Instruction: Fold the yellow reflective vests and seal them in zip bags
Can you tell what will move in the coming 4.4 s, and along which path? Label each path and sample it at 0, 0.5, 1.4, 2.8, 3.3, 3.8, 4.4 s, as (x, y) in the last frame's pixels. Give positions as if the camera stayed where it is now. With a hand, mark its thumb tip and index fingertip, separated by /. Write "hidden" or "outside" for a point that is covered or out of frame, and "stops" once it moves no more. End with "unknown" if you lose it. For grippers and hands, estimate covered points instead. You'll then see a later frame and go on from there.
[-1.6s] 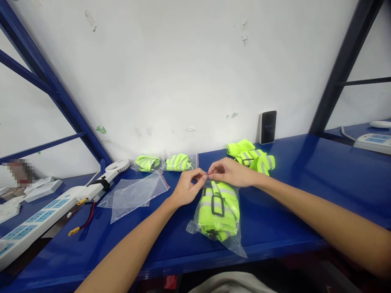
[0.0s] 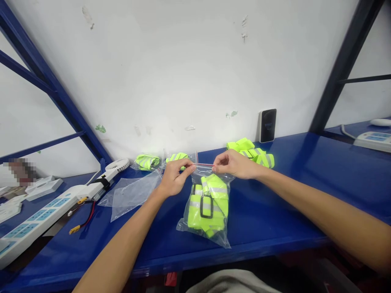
zip bag with folded yellow vest: (207, 205) (196, 195) (198, 159) (207, 150) stops
yellow reflective strap vest: (258, 157) (258, 157) (258, 157) (211, 201) (210, 195) (212, 195) (224, 196)
left hand: (196, 166)/(195, 172) (180, 159)/(181, 165) (173, 161)/(174, 157) (212, 195)/(215, 178) (208, 198)/(214, 178) (210, 188)/(207, 163) (206, 180)/(203, 162)
right hand: (212, 171)/(214, 174) (216, 164)/(222, 170) (208, 162)/(195, 152) (208, 190)/(214, 181) (219, 195)/(202, 166) (217, 187)/(202, 170) (218, 162)/(214, 153)

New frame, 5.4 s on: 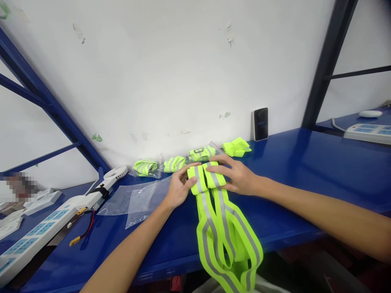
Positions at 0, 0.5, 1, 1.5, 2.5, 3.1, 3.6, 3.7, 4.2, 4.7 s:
yellow reflective strap vest: (217, 213) (215, 211) (217, 216) (210, 210) (205, 211) (203, 207) (203, 212) (203, 212) (206, 210) (206, 211)
left hand: (198, 177)/(200, 164) (201, 180)/(190, 163) (199, 184)/(203, 167) (193, 168)/(194, 164) (196, 177)/(198, 162) (192, 167)/(193, 166) (197, 172)/(194, 169) (198, 173)/(196, 170) (197, 171)/(197, 171) (201, 172)/(200, 174)
right hand: (217, 183)/(206, 170) (214, 162)/(209, 164) (214, 162)/(211, 161) (209, 174)/(203, 169) (205, 164)/(204, 162) (202, 172)/(199, 171) (200, 172)/(201, 175) (200, 172)/(201, 174) (199, 174)/(202, 173) (201, 170)/(203, 173)

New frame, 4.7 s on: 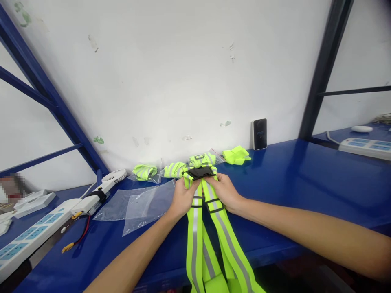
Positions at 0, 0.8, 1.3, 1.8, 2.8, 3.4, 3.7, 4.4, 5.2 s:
yellow reflective strap vest: (208, 218) (207, 222) (208, 217) (207, 217) (209, 221) (210, 224) (219, 224) (210, 218) (207, 219)
left hand: (202, 178)/(201, 180) (200, 178)/(199, 172) (201, 179)/(200, 171) (194, 180)/(198, 173) (203, 181)/(203, 174) (201, 184)/(197, 175) (204, 185)/(197, 167) (200, 184)/(195, 174) (199, 180)/(192, 173)
right hand: (202, 176)/(204, 179) (202, 181)/(196, 175) (202, 175)/(200, 178) (202, 176)/(200, 179) (203, 179)/(201, 177) (208, 178)/(201, 175) (217, 178)/(205, 175) (207, 180)/(198, 170) (203, 186)/(197, 177)

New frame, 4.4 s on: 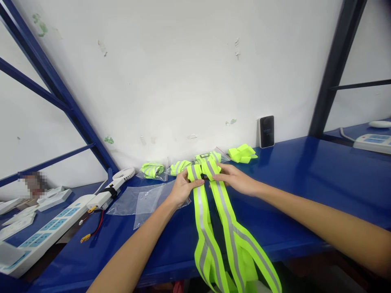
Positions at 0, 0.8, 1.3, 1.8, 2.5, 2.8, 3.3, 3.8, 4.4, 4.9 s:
yellow reflective strap vest: (216, 215) (213, 216) (210, 216) (218, 215) (213, 212) (217, 212) (214, 213) (214, 217) (219, 208) (216, 198)
left hand: (205, 181)/(201, 172) (204, 178)/(198, 171) (204, 175)/(198, 167) (200, 180)/(199, 170) (206, 176)/(198, 164) (206, 178)/(203, 170) (203, 177)/(199, 170) (201, 179)/(201, 172) (207, 178)/(199, 161) (201, 173)/(192, 165)
right hand: (212, 178)/(203, 168) (209, 184)/(202, 175) (212, 173)/(203, 172) (213, 179)/(207, 165) (215, 170)/(210, 158) (212, 171)/(208, 162) (212, 177)/(207, 165) (210, 178)/(204, 166) (211, 178)/(211, 153) (218, 169)/(218, 168)

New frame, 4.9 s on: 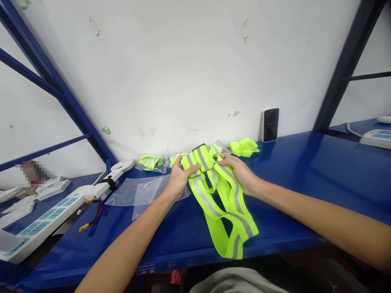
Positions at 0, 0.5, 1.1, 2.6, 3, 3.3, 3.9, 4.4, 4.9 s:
yellow reflective strap vest: (216, 191) (216, 190) (207, 198) (208, 180) (209, 183) (207, 179) (209, 187) (209, 191) (208, 192)
left hand: (201, 166)/(191, 158) (200, 167)/(199, 157) (202, 169)/(195, 159) (202, 170)/(204, 172) (204, 166)/(209, 171) (206, 168)/(195, 175) (209, 173)/(208, 172) (209, 180)/(211, 171) (211, 178)/(207, 168)
right hand: (218, 162)/(219, 162) (213, 167)/(219, 168) (209, 180)/(206, 157) (216, 158)/(215, 153) (213, 167)/(212, 152) (216, 156)/(215, 151) (209, 169)/(206, 157) (209, 173)/(207, 161) (212, 176)/(203, 163)

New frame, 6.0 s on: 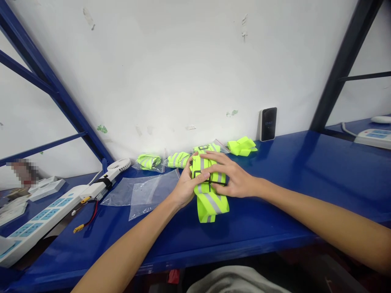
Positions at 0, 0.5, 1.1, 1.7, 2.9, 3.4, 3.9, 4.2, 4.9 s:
yellow reflective strap vest: (209, 184) (199, 170) (203, 173) (207, 181) (212, 169) (217, 161) (216, 161) (209, 168) (209, 177)
left hand: (211, 176)/(198, 153) (202, 167)/(198, 158) (204, 172)/(203, 159) (206, 181)/(202, 157) (209, 182)/(213, 179) (210, 178)/(200, 153) (209, 177)/(210, 176) (205, 171)/(208, 167) (206, 169)/(211, 167)
right hand: (214, 184)/(202, 175) (205, 176)/(200, 163) (209, 175)/(202, 160) (210, 179)/(202, 173) (216, 157)/(217, 154) (218, 156)/(216, 149) (219, 155)/(219, 149) (215, 167)/(208, 151) (211, 166)/(204, 161)

